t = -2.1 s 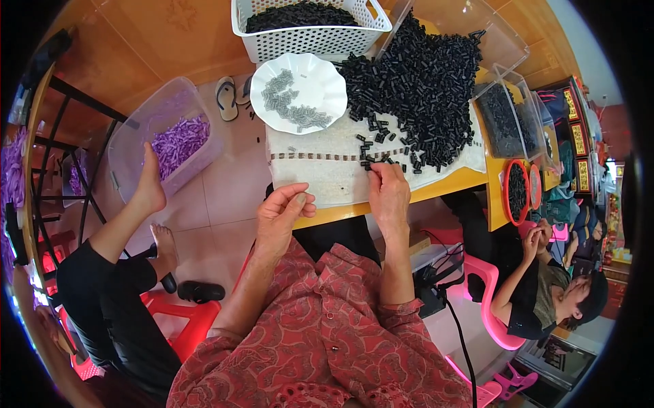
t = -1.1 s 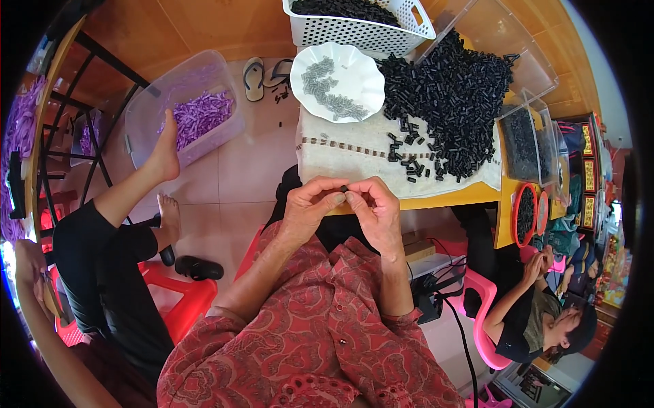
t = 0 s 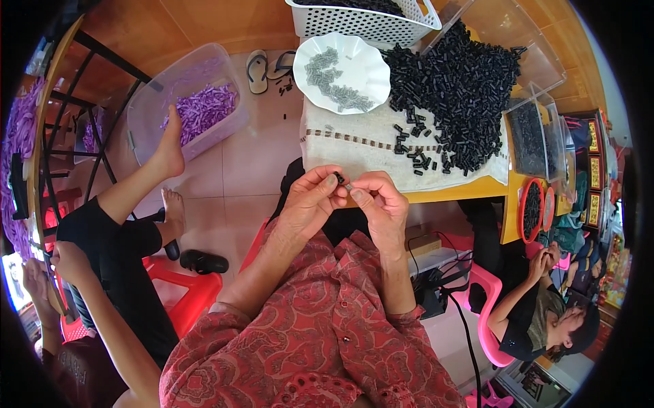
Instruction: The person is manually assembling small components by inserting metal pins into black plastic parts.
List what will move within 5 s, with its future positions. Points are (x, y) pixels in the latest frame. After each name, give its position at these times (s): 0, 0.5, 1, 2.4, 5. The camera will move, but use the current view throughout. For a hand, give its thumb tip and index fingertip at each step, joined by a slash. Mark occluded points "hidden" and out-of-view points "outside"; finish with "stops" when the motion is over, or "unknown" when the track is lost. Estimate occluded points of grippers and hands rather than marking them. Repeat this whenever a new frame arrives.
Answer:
right hand: (356, 192)/(355, 186) (354, 191)/(353, 185) (356, 188)/(359, 182) (428, 174)/(432, 165) (443, 106)/(450, 97)

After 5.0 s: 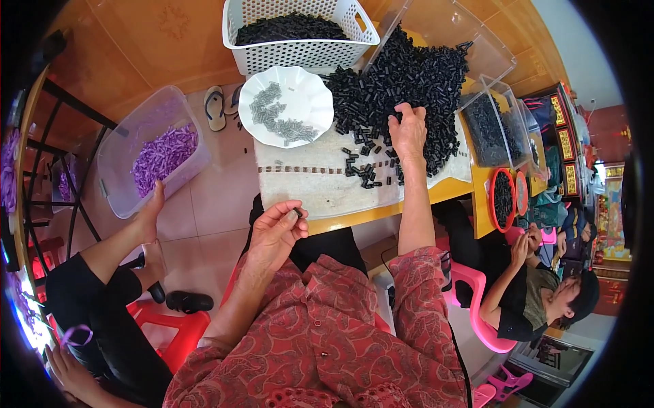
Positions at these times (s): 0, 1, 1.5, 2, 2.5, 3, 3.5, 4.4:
small metal spring: (278, 162) (278, 162) (278, 162) (278, 162) (278, 162) (279, 166) (312, 187) (313, 196)
handful of black plastic parts: (402, 112) (362, 167) (356, 174) stops
right hand: (393, 118)/(399, 108) (365, 168)/(364, 156) (370, 175)/(369, 166) (372, 176)/(371, 168) (324, 175)/(325, 171) (288, 166)/(287, 161) (317, 190)/(317, 184) (316, 199)/(318, 193)

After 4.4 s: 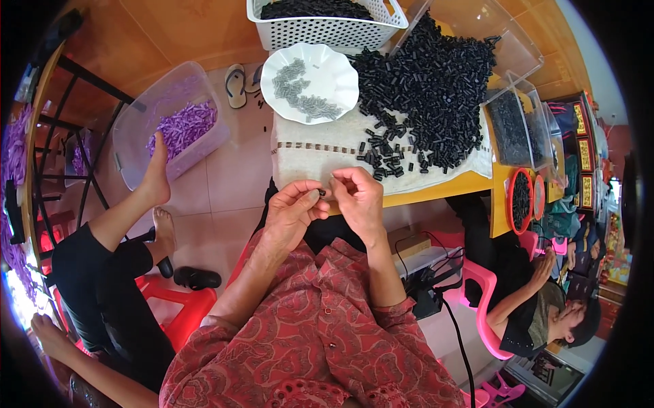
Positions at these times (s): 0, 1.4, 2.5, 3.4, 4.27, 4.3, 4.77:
black plastic plunger: hidden (383, 170) (368, 192) (336, 203) (329, 203) stops
right hand: (336, 180)/(337, 174) (390, 179)/(390, 167) (367, 198)/(371, 185) (340, 210)/(342, 201) (334, 212)/(336, 204) stops

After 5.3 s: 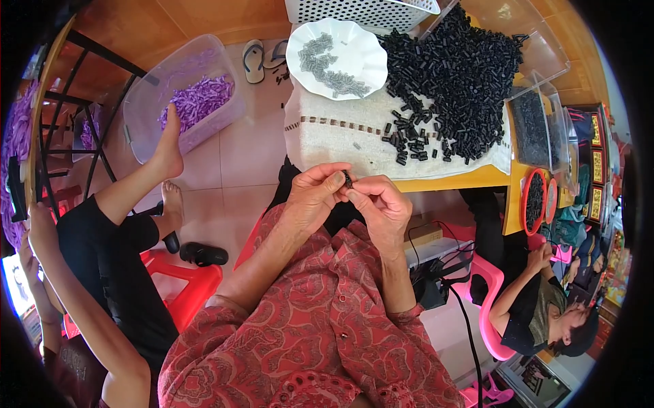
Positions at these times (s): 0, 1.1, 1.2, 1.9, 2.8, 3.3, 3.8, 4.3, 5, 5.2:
black plastic barrel: (346, 177) (346, 180) (346, 180) (356, 183) (355, 184) (335, 164) hidden hidden hidden hidden
black plastic plunger: (349, 184) (347, 185) (347, 185) (355, 188) (355, 189) (336, 169) hidden hidden hidden hidden
left hand: (337, 175)/(346, 165) (339, 176)/(348, 162) (339, 176)/(348, 161) (348, 201)/(360, 167) (348, 194)/(356, 167) (329, 163)/(336, 152) outside (361, 117)/(361, 112) (343, 149)/(345, 145) (339, 149)/(342, 144)
right hand: (353, 194)/(356, 186) (348, 191)/(362, 173) (348, 191)/(363, 170) (352, 193)/(366, 172) (353, 193)/(365, 175) (368, 160)/(368, 150) (367, 153)/(367, 144) (374, 152)/(375, 144) (370, 153)/(372, 146) (369, 154)/(372, 147)

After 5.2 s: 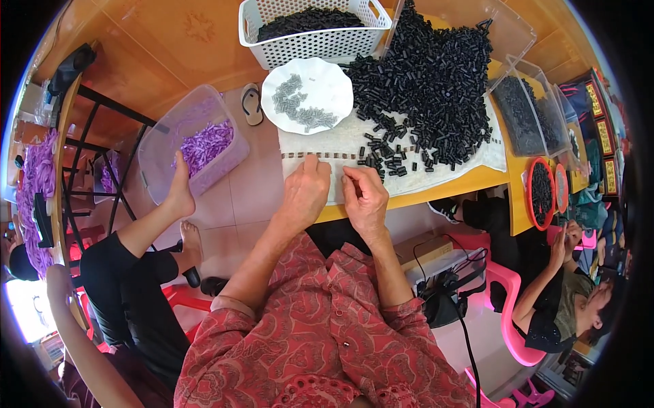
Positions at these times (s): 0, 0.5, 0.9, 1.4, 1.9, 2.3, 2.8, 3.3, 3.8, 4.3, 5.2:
small metal spring: (326, 174) (334, 180) (337, 183) (337, 185) (338, 187) (339, 187) (341, 191) stops
left hand: (322, 178)/(324, 173) (327, 182)/(332, 178) (331, 184)/(336, 182) (333, 187)/(339, 185) (331, 191)/(332, 187) (333, 193)/(335, 186) (332, 195)/(337, 190) (328, 196)/(332, 192) (334, 196)/(339, 190) (333, 194)/(338, 187) (332, 196)/(343, 185)
right hand: (349, 179)/(349, 171) (341, 185)/(340, 176) (342, 186)/(341, 179) (342, 187)/(342, 183) (342, 191)/(342, 186) (342, 192)/(342, 186) (345, 194)/(345, 189) (342, 197)/(340, 190) (346, 196)/(349, 185) stops

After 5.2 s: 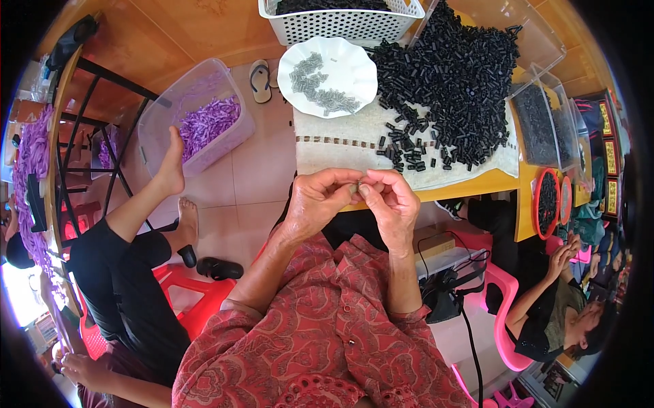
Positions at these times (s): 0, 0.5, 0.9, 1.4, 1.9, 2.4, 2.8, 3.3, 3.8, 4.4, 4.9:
right hand: (366, 188)/(370, 173) (367, 187)/(370, 175) (366, 189)/(368, 176) (366, 188)/(370, 175) (367, 188)/(370, 176) (361, 190)/(366, 180) (360, 191)/(360, 177) (367, 188)/(369, 182) (361, 186)/(364, 186) (357, 191)/(361, 183) (360, 188)/(359, 177)

